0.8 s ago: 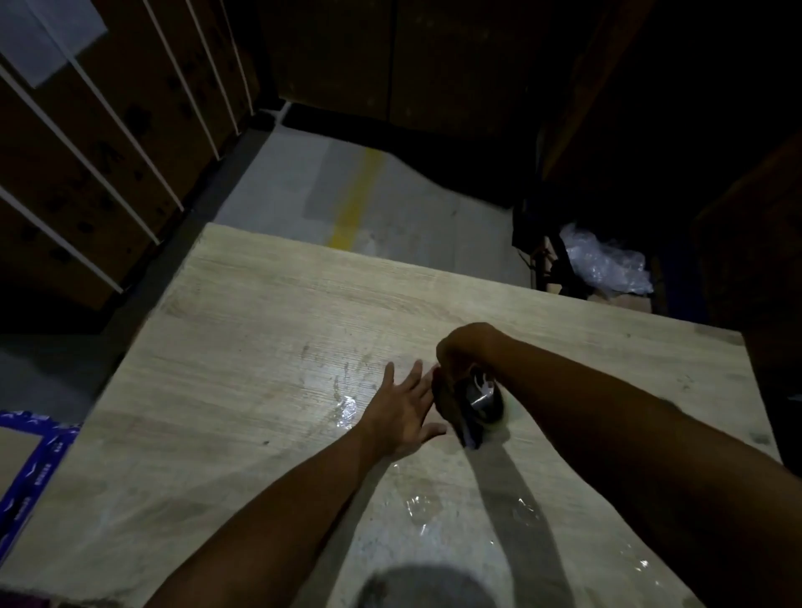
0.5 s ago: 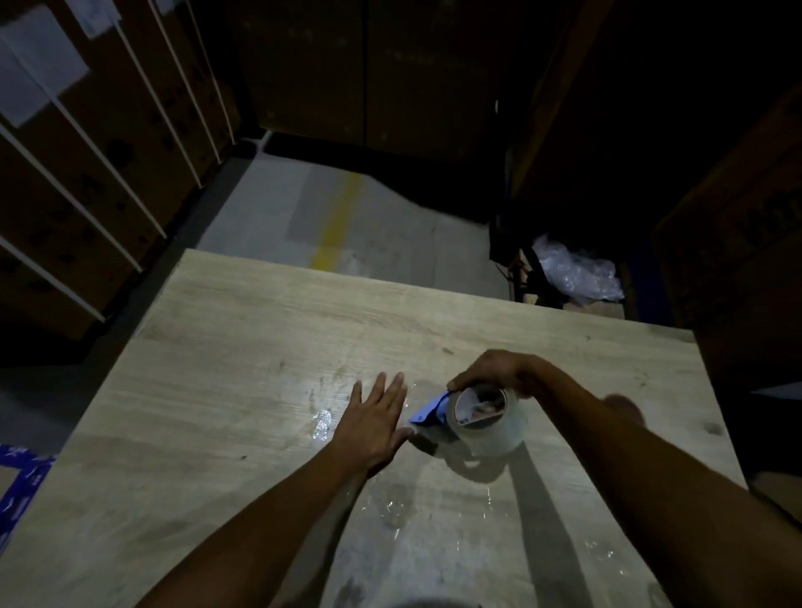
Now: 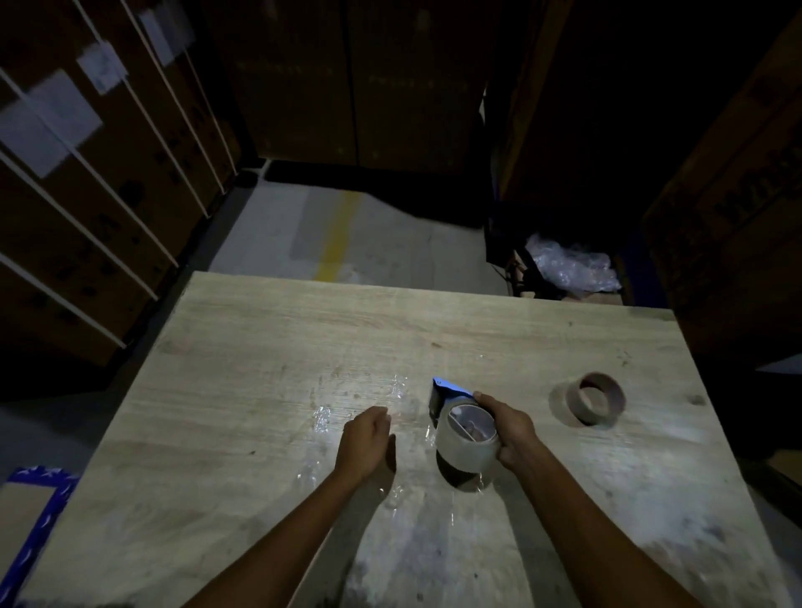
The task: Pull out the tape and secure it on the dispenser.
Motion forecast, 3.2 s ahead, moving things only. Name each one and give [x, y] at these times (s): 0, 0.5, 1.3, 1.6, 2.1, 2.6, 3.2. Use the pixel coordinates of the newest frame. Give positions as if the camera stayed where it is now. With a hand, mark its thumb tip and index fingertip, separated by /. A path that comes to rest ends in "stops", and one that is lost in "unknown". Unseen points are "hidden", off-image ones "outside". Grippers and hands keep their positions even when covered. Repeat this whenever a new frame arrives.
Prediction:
blue tape dispenser with clear tape roll: [465, 427] [437, 448] [428, 468] [428, 467] [428, 469] [420, 466] [420, 468]
left hand: [386, 419]/[389, 414] [421, 431]/[419, 435] [414, 455]/[414, 451] [414, 457]/[411, 449] [409, 453]/[402, 437] [398, 463]/[400, 451] [393, 475]/[398, 462]
right hand: [469, 401]/[470, 410] [454, 420]/[449, 430] [455, 450]/[447, 447] [454, 449]/[447, 447] [449, 450]/[455, 436] [414, 479]/[432, 441] [411, 490]/[436, 446]

